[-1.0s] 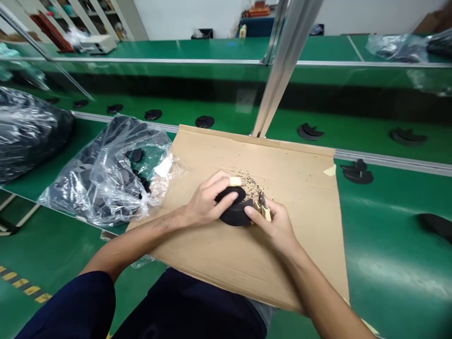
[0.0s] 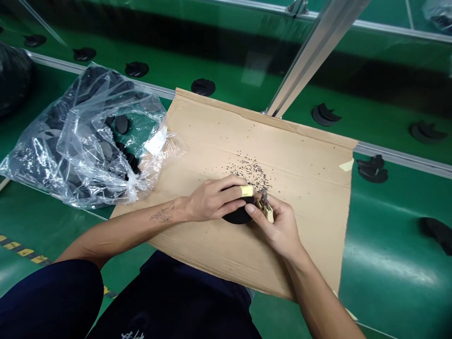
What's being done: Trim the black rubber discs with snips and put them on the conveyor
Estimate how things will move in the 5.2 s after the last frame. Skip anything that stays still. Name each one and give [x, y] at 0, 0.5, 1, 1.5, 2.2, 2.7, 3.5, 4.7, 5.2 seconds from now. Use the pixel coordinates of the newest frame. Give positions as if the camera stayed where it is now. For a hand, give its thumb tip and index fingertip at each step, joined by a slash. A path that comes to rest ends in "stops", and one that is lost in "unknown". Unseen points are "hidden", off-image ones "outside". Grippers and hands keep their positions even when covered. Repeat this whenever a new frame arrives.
yellow-handled metal snips: [266, 207] [266, 208] [262, 223] [264, 230] [261, 226] [263, 225] [276, 223] [260, 205] [259, 205]
curved black rubber piece with stem: [239, 216] [239, 215] [240, 205] [238, 209] [237, 209] [238, 207] [237, 217] [239, 202] [238, 203]
oval black rubber disc: [234, 202] [235, 203] [230, 199] [229, 205] [228, 207] [229, 204] [234, 217] [231, 199] [231, 202]
left hand: [245, 203]/[252, 194] [245, 203]/[252, 195] [246, 213]/[252, 196] [242, 223]/[252, 205] [248, 222]/[246, 202] [249, 219]/[248, 203] [243, 211]/[249, 209] [245, 208]/[249, 199] [242, 206]/[247, 203]
right hand: [244, 203]/[255, 213] [244, 203]/[254, 213] [250, 210]/[243, 210] [251, 215]/[244, 214] [251, 212]/[243, 209] [250, 211]/[244, 210] [250, 211]/[252, 211] [260, 198]/[251, 194] [260, 198]/[252, 196]

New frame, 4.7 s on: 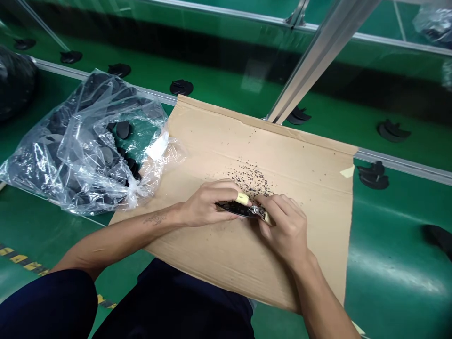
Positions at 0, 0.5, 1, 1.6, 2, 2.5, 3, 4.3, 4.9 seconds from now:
yellow-handled metal snips: [261, 213] [260, 212] [259, 205] [260, 204] [271, 203] [280, 202] [258, 222] [260, 212] [261, 208]
curved black rubber piece with stem: [240, 209] [240, 212] [240, 209] [242, 206] [235, 224] [238, 223] [248, 206] [253, 218] [249, 212]
oval black rubber disc: [232, 206] [233, 210] [233, 207] [234, 205] [234, 206] [237, 204] [242, 203] [247, 216] [243, 209]
left hand: [247, 216]/[250, 206] [243, 214]/[248, 211] [243, 213]/[253, 199] [241, 207]/[253, 198] [246, 209]/[256, 192] [249, 205]/[254, 192] [233, 196]/[244, 193] [239, 210]/[253, 210] [241, 211]/[255, 201]
right hand: [261, 205]/[252, 201] [261, 206]/[253, 203] [263, 203]/[255, 197] [262, 202]/[258, 196] [268, 199]/[266, 186] [267, 197]/[265, 191] [260, 208]/[253, 205] [263, 204]/[255, 201] [266, 204]/[257, 200]

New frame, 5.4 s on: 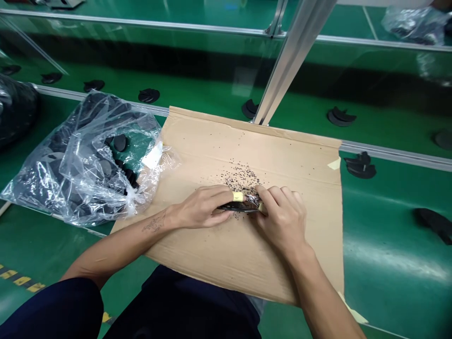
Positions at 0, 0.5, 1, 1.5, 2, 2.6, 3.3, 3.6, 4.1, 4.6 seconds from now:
yellow-handled metal snips: [255, 202] [255, 198] [262, 212] [258, 215] [254, 218] [246, 219] [279, 205] [276, 200] [277, 201] [266, 215]
curved black rubber piece with stem: [239, 207] [234, 205] [236, 204] [249, 202] [233, 147] [222, 125] [208, 96] stops
oval black rubber disc: [232, 205] [228, 205] [228, 202] [241, 200] [230, 140] [220, 119] [208, 92] stops
curved black rubber piece with stem: [249, 109] [249, 109] [249, 109] [249, 109] [249, 109] [249, 109] [246, 170] [247, 192] [248, 192] [239, 215]
left hand: [232, 208]/[242, 201] [228, 205]/[239, 202] [229, 200]/[243, 194] [234, 192]/[240, 185] [224, 136]/[223, 132] [236, 95]/[232, 92] [240, 170]/[239, 162] [199, 166]/[196, 168] [129, 137]/[128, 139] [231, 193]/[240, 183]
right hand: [264, 199]/[254, 188] [261, 197]/[255, 186] [255, 201]/[249, 197] [262, 202]/[254, 200] [269, 205]/[253, 204] [264, 211]/[249, 208] [264, 196]/[260, 179] [257, 192]/[255, 196] [260, 193]/[259, 199] [248, 209]/[247, 214]

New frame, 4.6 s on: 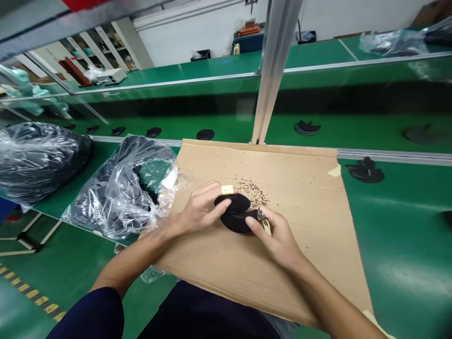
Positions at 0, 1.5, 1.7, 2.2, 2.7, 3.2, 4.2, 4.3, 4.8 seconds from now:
yellow-handled metal snips: [263, 220] [259, 220] [260, 226] [256, 242] [256, 243] [254, 243] [255, 219] [254, 219] [253, 224]
curved black rubber piece with stem: [240, 222] [240, 224] [240, 220] [236, 223] [238, 226] [240, 227] [232, 218] [233, 219] [236, 222]
oval black rubber disc: [232, 202] [234, 211] [233, 211] [227, 218] [229, 221] [230, 221] [223, 215] [224, 216] [228, 219]
left hand: [231, 202]/[237, 193] [237, 212]/[240, 198] [237, 215]/[239, 196] [236, 227]/[246, 210] [237, 228]/[243, 215] [237, 228]/[241, 216] [237, 220]/[239, 212] [238, 222]/[240, 214] [238, 225]/[245, 213]
right hand: [246, 215]/[248, 222] [242, 213]/[254, 227] [245, 216]/[249, 227] [248, 226]/[239, 227] [245, 228]/[237, 228] [246, 227]/[238, 227] [252, 212]/[247, 211] [250, 214]/[246, 213] [253, 217]/[246, 217]

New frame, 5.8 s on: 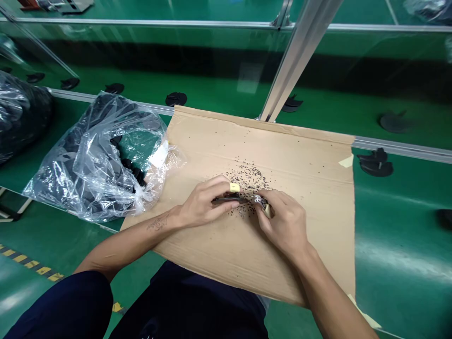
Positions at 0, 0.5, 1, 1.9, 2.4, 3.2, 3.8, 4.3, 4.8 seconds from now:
yellow-handled metal snips: [262, 203] [249, 223] [267, 210] [256, 213] [256, 208] [271, 214] [259, 223] [245, 223] [248, 218]
curved black rubber piece with stem: [233, 198] [242, 205] [235, 205] [243, 215] [241, 209] [241, 211] [230, 150] [217, 121] [206, 98]
oval black rubber disc: [226, 198] [237, 204] [229, 201] [237, 210] [235, 206] [238, 205] [231, 148] hidden hidden
left hand: [239, 203]/[242, 191] [236, 202]/[243, 197] [231, 203]/[239, 199] [236, 210]/[245, 208] [240, 214]/[252, 202] [240, 205]/[237, 209] [230, 141]/[231, 145] [257, 96]/[253, 92] unknown
right hand: [258, 200]/[253, 196] [252, 208]/[245, 208] [260, 200]/[255, 199] [264, 205]/[250, 198] [264, 206]/[252, 201] [253, 205]/[253, 203] [257, 212]/[251, 205] [252, 217]/[249, 214] [256, 215]/[251, 212]

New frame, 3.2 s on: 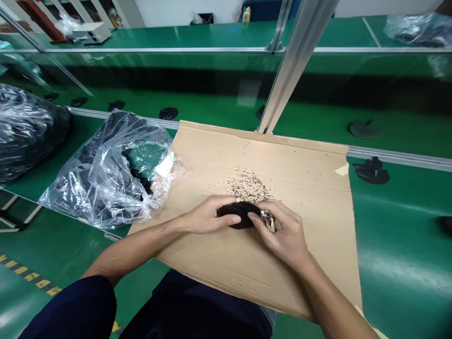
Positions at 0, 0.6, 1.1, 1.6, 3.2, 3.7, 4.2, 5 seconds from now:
yellow-handled metal snips: [268, 219] [258, 229] [245, 229] [248, 224] hidden [275, 214] [274, 216] [272, 216]
curved black rubber piece with stem: [241, 218] [231, 160] [217, 134] [205, 112] stops
oval black rubber disc: [237, 210] [233, 158] hidden hidden [198, 103] stops
curved black rubber piece with stem: [261, 112] hidden hidden hidden hidden [249, 201] stops
clear plastic bag of black discs: [113, 173] [113, 173] [113, 173] [113, 173] [122, 169] [120, 168] [118, 167] [108, 173]
left hand: [239, 211]/[237, 216] [229, 152]/[230, 155] [254, 111]/[250, 107] unknown
right hand: [251, 211]/[252, 210] [256, 218]/[249, 211] [252, 224]/[248, 220] [256, 222]/[251, 218] unknown

